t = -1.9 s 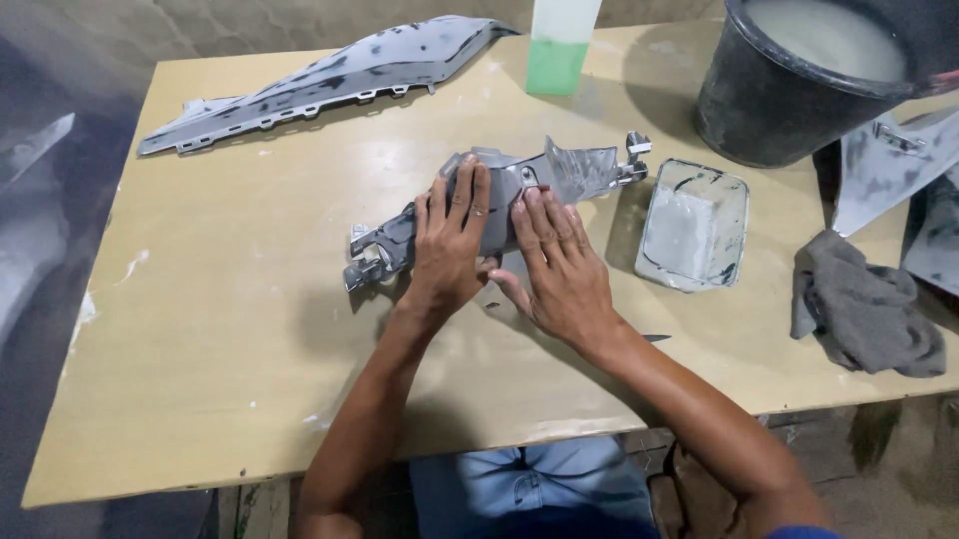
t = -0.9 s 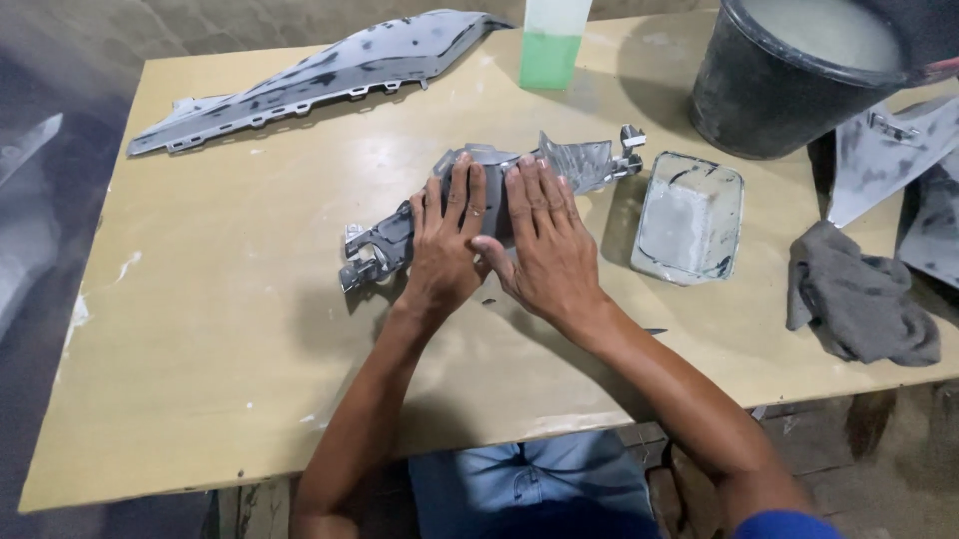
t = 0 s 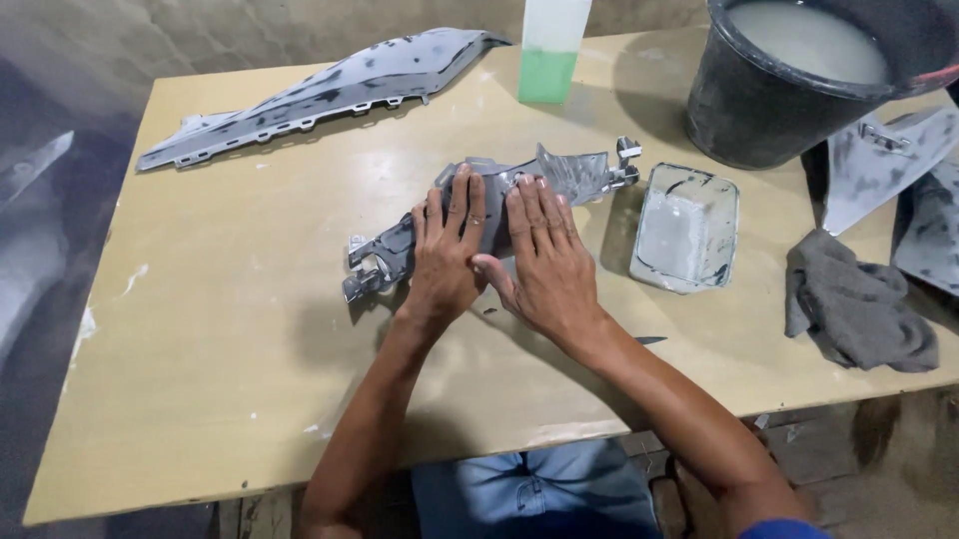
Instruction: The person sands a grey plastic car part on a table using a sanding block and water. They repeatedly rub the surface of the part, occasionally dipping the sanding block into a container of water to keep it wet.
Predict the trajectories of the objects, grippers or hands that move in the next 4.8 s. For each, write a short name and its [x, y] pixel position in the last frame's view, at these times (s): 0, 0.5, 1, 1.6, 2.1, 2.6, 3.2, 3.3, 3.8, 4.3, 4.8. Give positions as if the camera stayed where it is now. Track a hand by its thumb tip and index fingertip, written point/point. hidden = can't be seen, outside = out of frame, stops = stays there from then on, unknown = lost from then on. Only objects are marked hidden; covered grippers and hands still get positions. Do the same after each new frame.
small sanding block: [523, 181] [523, 188] [519, 193] [512, 194] [509, 184] [512, 212] [522, 228] [538, 204] stops
left hand: [489, 245]/[483, 177] [502, 248]/[483, 181] [503, 255]/[482, 180] [491, 257]/[482, 181] [490, 262]/[486, 184] [490, 263]/[482, 179] [492, 261]/[481, 175] [491, 257]/[482, 174] [491, 259]/[480, 170] [491, 259]/[478, 172] [493, 260]/[456, 169]
right hand: [473, 256]/[510, 190] [473, 265]/[508, 197] [473, 271]/[500, 202] [479, 262]/[494, 205] [503, 234]/[496, 191] [538, 242]/[500, 218] [543, 255]/[516, 231] [558, 232]/[534, 204] [547, 231]/[527, 206] stops

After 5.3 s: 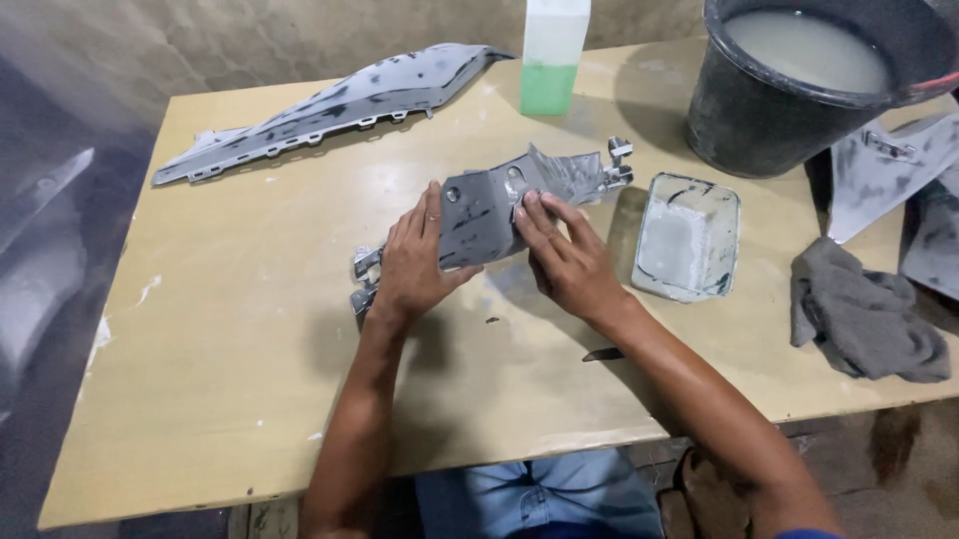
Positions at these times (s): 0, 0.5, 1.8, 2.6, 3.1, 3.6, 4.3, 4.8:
grey plastic car part with end brackets: [484, 214] [494, 208] [499, 198] [500, 192] [487, 211] [485, 211] [498, 205] [495, 200]
small sanding block: [521, 208] [534, 169] [486, 231] [475, 221] [488, 174] [484, 180] [521, 181] [512, 208]
left hand: [479, 266]/[440, 183] [509, 258]/[446, 195] [475, 295]/[450, 232] stops
right hand: [534, 234]/[515, 212] [550, 196]/[527, 174] [507, 270]/[484, 238] [502, 268]/[470, 233] [513, 220]/[483, 181] [502, 232]/[477, 194] [537, 226]/[512, 190] [526, 253]/[506, 217]

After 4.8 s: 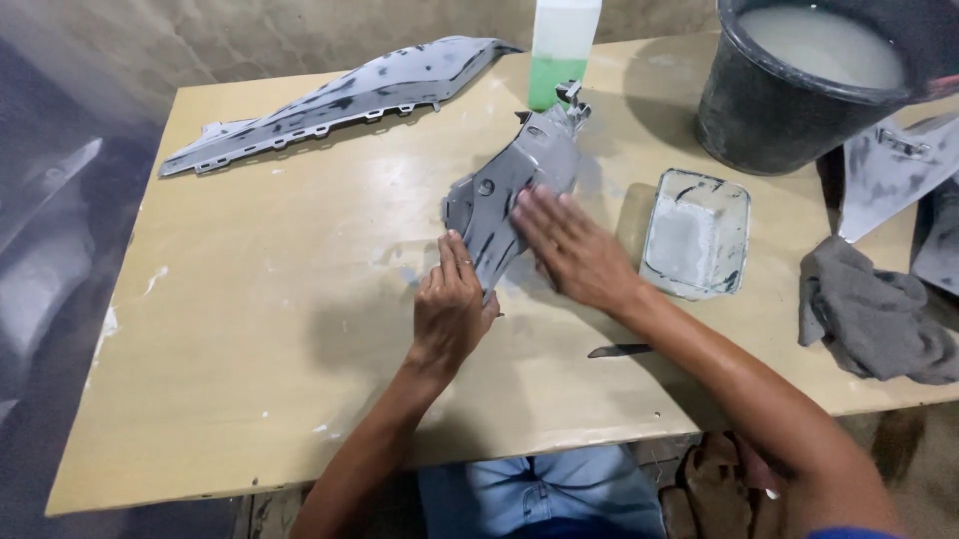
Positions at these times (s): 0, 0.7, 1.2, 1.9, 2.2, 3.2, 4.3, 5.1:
small sanding block: [521, 202] [540, 165] [524, 185] [672, 222] [563, 209] [528, 207] stops
left hand: [485, 295]/[454, 233] [437, 289]/[421, 214] [516, 238]/[480, 142] [496, 250]/[495, 153] [498, 253]/[492, 154] [503, 253]/[498, 172] [506, 265]/[502, 172] [504, 245]/[498, 187]
right hand: [534, 249]/[515, 211] [541, 212]/[537, 167] [529, 213]/[523, 192] [681, 228]/[673, 228] [582, 229]/[566, 208] [534, 228]/[521, 208] stops

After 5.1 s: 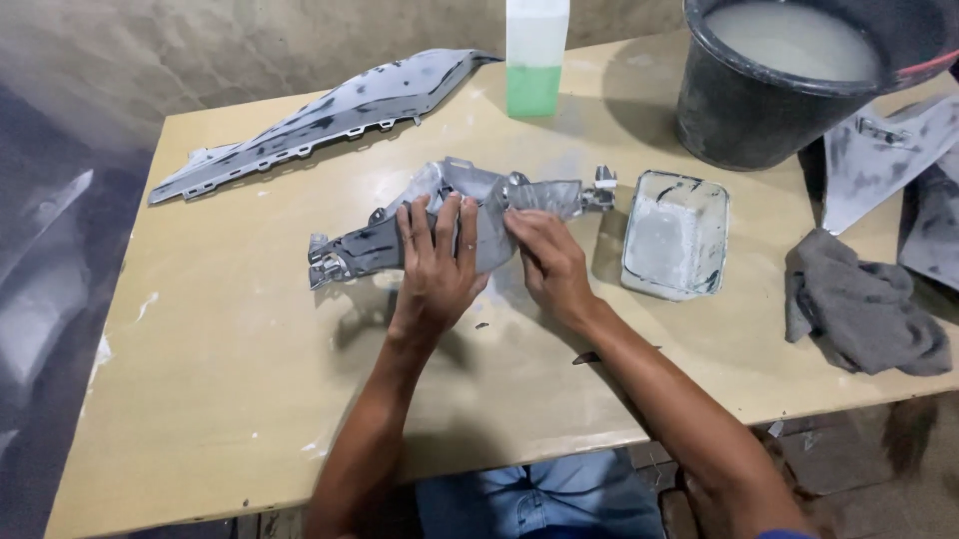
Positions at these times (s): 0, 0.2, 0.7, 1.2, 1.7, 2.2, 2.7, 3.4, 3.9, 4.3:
small sanding block: [509, 214] [524, 204] [500, 201] [519, 200] [519, 204] [499, 192] [494, 190] [520, 210] [496, 202] [511, 213]
left hand: [486, 255]/[472, 199] [482, 271]/[469, 185] [480, 263]/[471, 157] [474, 253]/[467, 146] stops
right hand: [518, 233]/[503, 215] [530, 223]/[516, 205] [505, 227]/[491, 203] [523, 220]/[510, 202] [528, 221]/[510, 202] [508, 217]/[491, 196] [506, 211]/[486, 188] [530, 229]/[513, 208] [508, 226]/[488, 208] [522, 233]/[504, 214]

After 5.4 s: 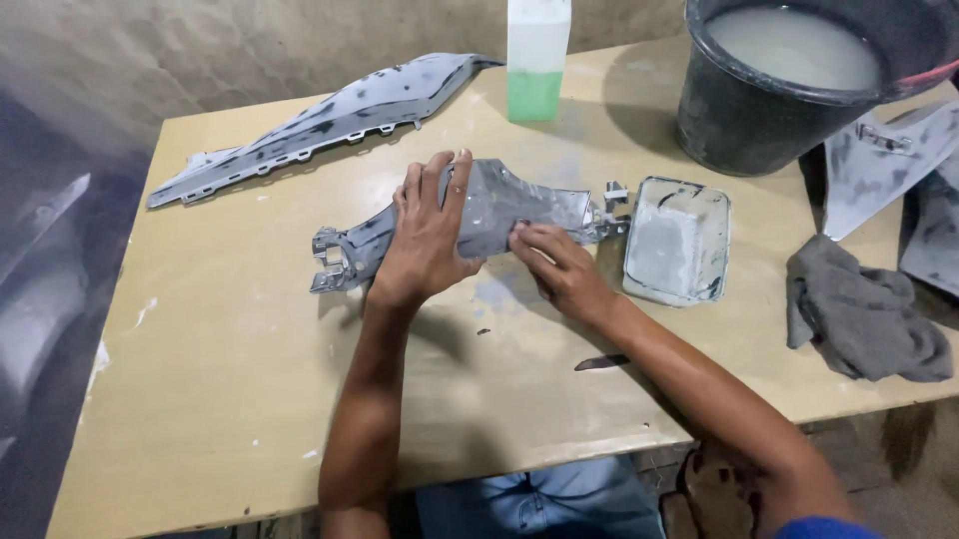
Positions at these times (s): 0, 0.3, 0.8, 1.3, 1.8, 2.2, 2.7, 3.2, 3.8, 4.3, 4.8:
grey plastic car part with end brackets: [479, 213] [482, 212] [481, 214] [483, 183] [500, 152] [504, 148] [509, 142] [505, 134] [502, 129] stops
small sanding block: [518, 229] [506, 230] [508, 226] [514, 200] [511, 189] [517, 184] [502, 190] [502, 182] [499, 186] [527, 165] [531, 157]
left hand: [473, 259]/[468, 149] [474, 260]/[469, 151] [475, 259]/[471, 153] [479, 231]/[434, 142] [494, 214]/[417, 160] [496, 205]/[421, 165] [495, 196]/[415, 162] [504, 201]/[403, 165] [493, 201]/[396, 160] [495, 202]/[390, 153] [488, 204]/[390, 153]
right hand: [527, 253]/[509, 242] [516, 250]/[498, 238] [511, 250]/[496, 232] [519, 224]/[504, 205] [515, 213]/[500, 195] [520, 208]/[504, 191] [499, 220]/[488, 205] [512, 206]/[488, 189] [502, 222]/[473, 199] [536, 187]/[516, 170] [529, 179]/[519, 163]

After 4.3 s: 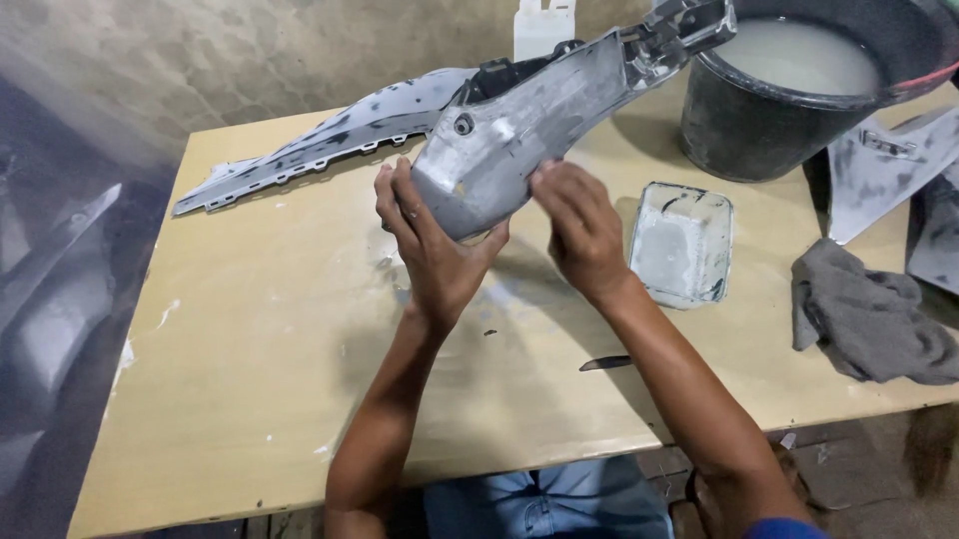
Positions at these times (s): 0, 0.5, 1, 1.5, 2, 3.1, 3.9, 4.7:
grey plastic car part with end brackets: [511, 138] [511, 136] [509, 135] [510, 133] [513, 133] [517, 141] [525, 157] [517, 205]
small sanding block: [538, 174] [542, 165] [504, 201] [522, 190] [547, 158] [540, 169] [528, 194] [593, 196]
left hand: [507, 209]/[407, 164] [501, 212]/[408, 163] [494, 209]/[402, 159] [494, 217]/[401, 161] [502, 214]/[408, 159] [505, 213]/[421, 159] [506, 225]/[448, 165] [499, 248]/[474, 188]
right hand: [547, 194]/[528, 178] [540, 186]/[530, 172] [495, 229]/[484, 218] [517, 214]/[506, 206] [545, 185]/[533, 163] [545, 196]/[531, 172] [532, 217]/[516, 198] [598, 204]/[586, 194]

